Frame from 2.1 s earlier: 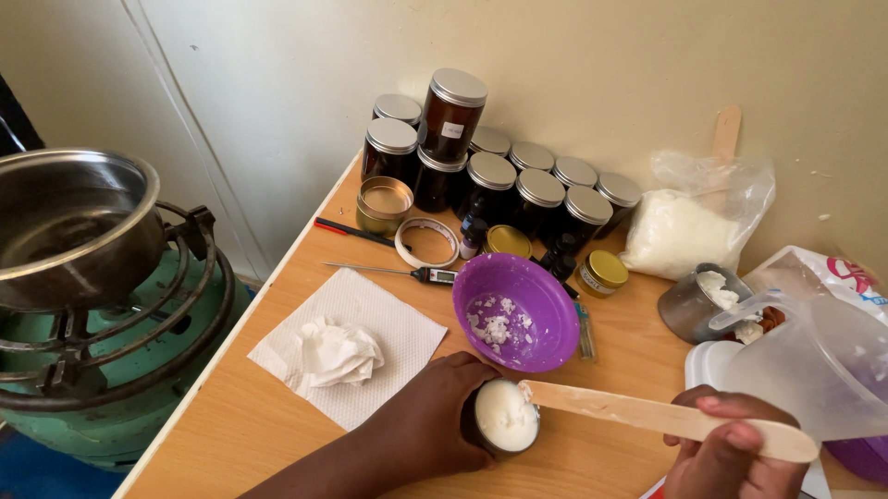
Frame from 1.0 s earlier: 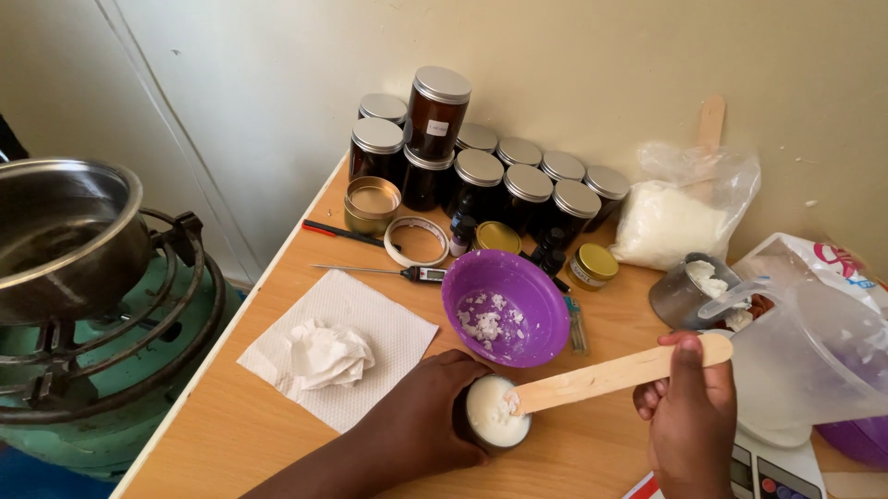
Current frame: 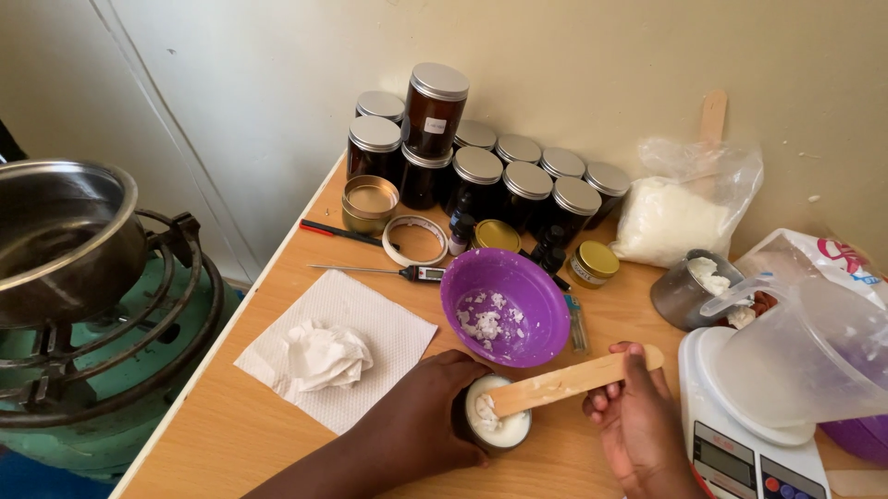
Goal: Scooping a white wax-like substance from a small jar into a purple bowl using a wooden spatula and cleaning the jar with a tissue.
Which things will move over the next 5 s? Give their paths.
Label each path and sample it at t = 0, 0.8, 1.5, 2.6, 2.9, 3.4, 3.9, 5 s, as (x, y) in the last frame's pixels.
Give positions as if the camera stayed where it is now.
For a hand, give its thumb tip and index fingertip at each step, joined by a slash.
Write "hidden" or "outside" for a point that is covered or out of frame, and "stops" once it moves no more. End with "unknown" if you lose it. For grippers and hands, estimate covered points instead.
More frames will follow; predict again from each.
wooden spatula: (573, 381) (662, 376) (630, 370) (584, 380) (643, 373) (643, 370) (626, 374) (605, 377)
left hand: (485, 470)/(499, 382) (491, 450)/(512, 379) (489, 455)/(509, 381) (484, 455)/(502, 381) (493, 467)/(501, 369) (489, 451)/(510, 376) (486, 453)/(508, 375) (475, 446)/(508, 371)
right hand: (637, 346)/(615, 351) (736, 351)/(702, 356) (701, 334)/(673, 343) (650, 346)/(628, 352) (719, 340)/(687, 348) (714, 338)/(683, 342) (691, 335)/(667, 345) (669, 347)/(645, 352)

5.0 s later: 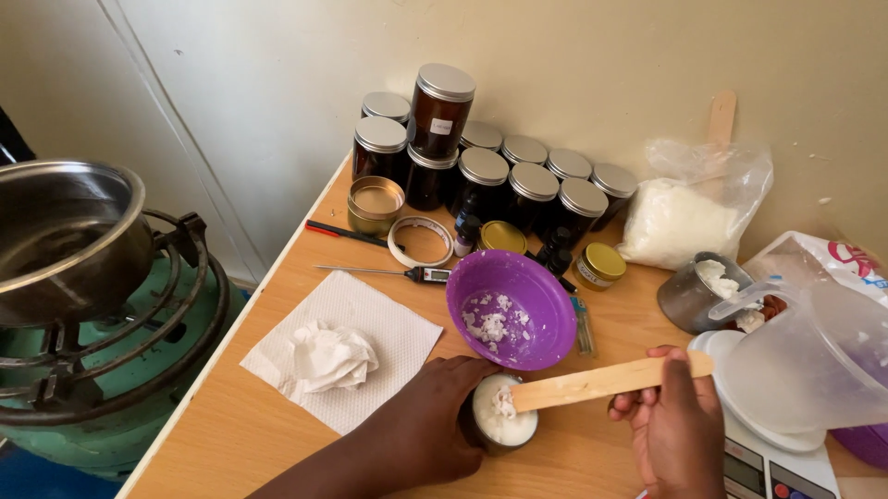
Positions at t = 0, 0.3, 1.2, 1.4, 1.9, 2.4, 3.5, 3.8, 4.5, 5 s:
small glass jar of white wax: (501, 413) (501, 412) (500, 413) (500, 413) (501, 414) (512, 359) (511, 248) (513, 256) (501, 215) (491, 425)
wooden spatula: (609, 381) (658, 384) (609, 378) (593, 380) (613, 378) (677, 357) (604, 341) (593, 349) (615, 338) (623, 330)
left hand: (478, 451)/(511, 375) (494, 454)/(514, 379) (488, 460)/(512, 379) (489, 458)/(514, 383) (495, 460)/(509, 404) (507, 410)/(507, 321) (469, 271)/(537, 242) (472, 269)/(538, 250) (463, 245)/(505, 192) (485, 487)/(475, 399)
right hand: (674, 352)/(650, 356) (737, 360)/(700, 360) (678, 346)/(651, 352) (660, 346)/(635, 354) (684, 343)/(657, 351) (788, 359)/(737, 341) (647, 376)/(633, 361) (622, 390)/(612, 368) (668, 354)/(645, 349) (697, 342)/(655, 349)

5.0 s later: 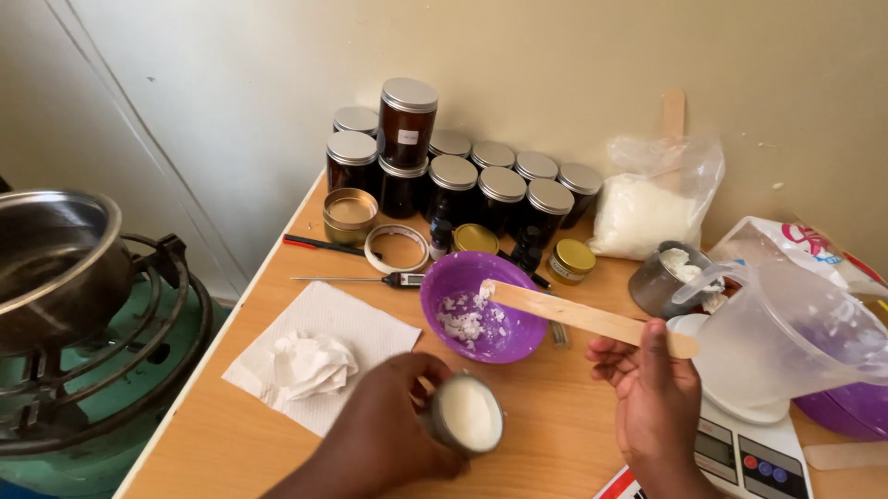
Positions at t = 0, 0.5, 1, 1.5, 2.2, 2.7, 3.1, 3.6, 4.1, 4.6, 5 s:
wooden spatula: (591, 319) (574, 372) (594, 363) (608, 364) (600, 397) (578, 370) (567, 369) (589, 367) (563, 367) (545, 371) (609, 362)
left hand: (462, 472)/(451, 392) (473, 464)/(467, 395) (469, 459)/(481, 396) (458, 476)/(482, 366) (467, 471)/(481, 360) (466, 466)/(464, 386) (461, 468)/(465, 387) (459, 463)/(466, 388) (459, 465)/(463, 389) (459, 463)/(465, 387) (460, 453)/(470, 391)
right hand: (658, 325)/(623, 335) (640, 328)/(606, 337) (653, 319)/(626, 333) (685, 329)/(648, 338) (685, 395)/(639, 386) (651, 338)/(614, 340) (637, 330)/(604, 339) (655, 331)/(619, 341) (627, 331)/(594, 338) (607, 333)/(580, 342) (682, 330)/(647, 336)

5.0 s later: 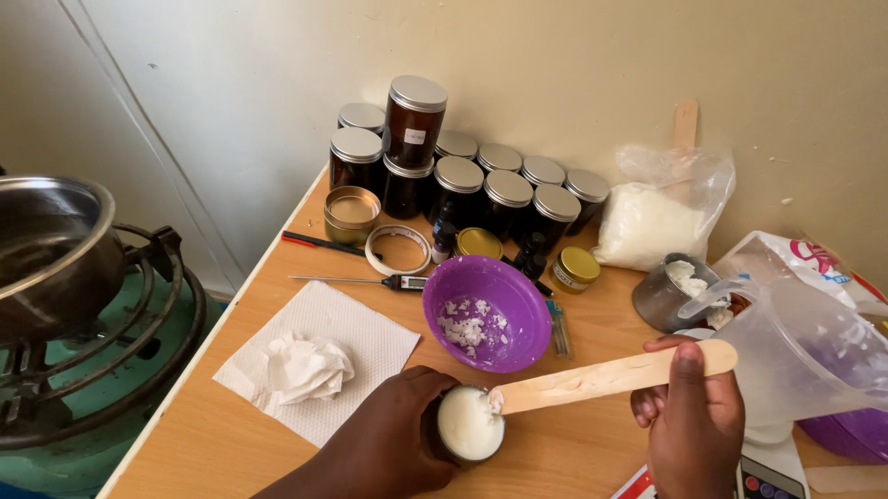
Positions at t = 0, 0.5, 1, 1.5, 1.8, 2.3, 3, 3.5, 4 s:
wooden spatula: (615, 377) (582, 380) (552, 387) (595, 382) (608, 386) (574, 382) (576, 376) (606, 376) (589, 374)
left hand: (458, 467)/(470, 401) (459, 463)/(470, 399) (465, 463)/(470, 405) (463, 482)/(462, 384) (461, 473)/(474, 402) (461, 475)/(477, 400) (455, 462)/(465, 381) (466, 472)/(470, 385) (465, 472)/(471, 387)
right hand: (693, 348)/(654, 352) (645, 342)/(613, 353) (613, 349)/(588, 361) (666, 345)/(631, 355) (683, 358)/(640, 365) (635, 345)/(607, 358) (642, 343)/(608, 351) (673, 344)/(638, 356) (650, 341)/(621, 353)

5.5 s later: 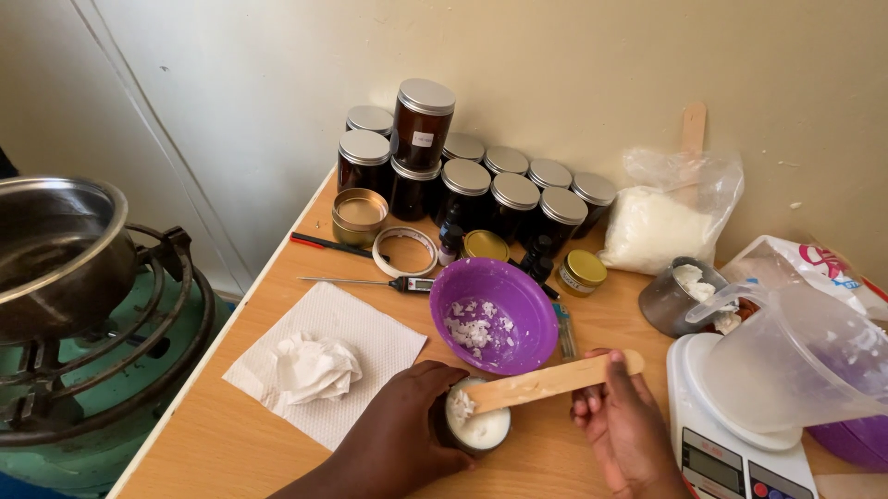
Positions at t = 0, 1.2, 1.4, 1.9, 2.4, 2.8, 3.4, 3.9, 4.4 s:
wooden spatula: (554, 381) (612, 383) (599, 379) (563, 385) (612, 381) (613, 387) (558, 393) (620, 383) (594, 382)
left hand: (470, 471)/(477, 385) (468, 476)/(483, 391) (467, 473)/(484, 395) (471, 477)/(484, 400) (472, 495)/(473, 383) (474, 487)/(482, 401) (474, 493)/(483, 405) (472, 462)/(487, 402) (481, 463)/(487, 403)
right hand: (617, 355)/(590, 358) (690, 358)/(650, 364) (673, 348)/(637, 357) (623, 352)/(594, 361) (687, 346)/(649, 355) (680, 351)/(643, 365) (611, 355)/(591, 367) (692, 353)/(652, 361) (658, 350)/(627, 357)

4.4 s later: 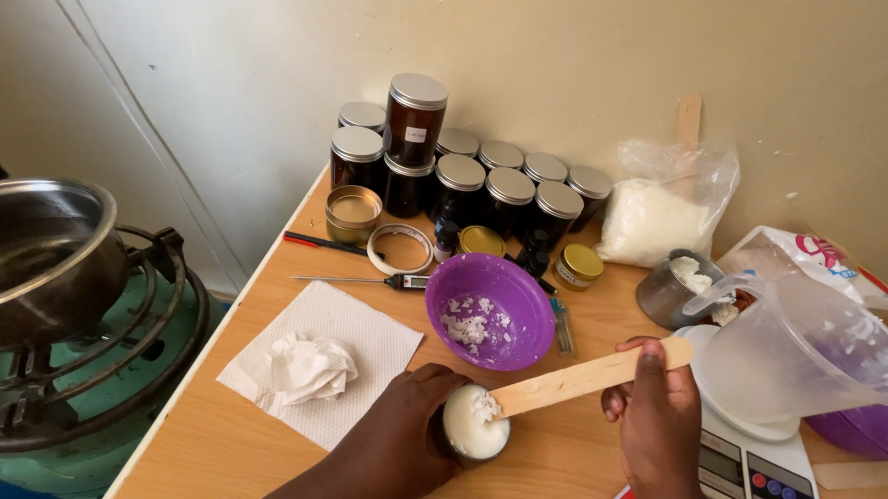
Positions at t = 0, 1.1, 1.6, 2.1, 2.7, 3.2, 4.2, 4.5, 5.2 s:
wooden spatula: (591, 377) (607, 374) (573, 379) (600, 372) (599, 375) (562, 382) (587, 369) (574, 376) (591, 376)
left hand: (478, 461)/(484, 400) (472, 471)/(479, 389) (472, 475)/(483, 394) (478, 475)/(474, 391) (474, 470)/(485, 393) (477, 475)/(482, 390) (472, 467)/(487, 387) (479, 486)/(469, 392) (480, 490)/(484, 396)
right hand: (655, 344)/(624, 351) (675, 342)/(640, 353) (633, 344)/(602, 354) (668, 338)/(632, 347) (662, 341)/(629, 351) (616, 345)/(592, 355) (653, 337)/(617, 345) (629, 338)/(602, 348) (652, 342)/(621, 349)

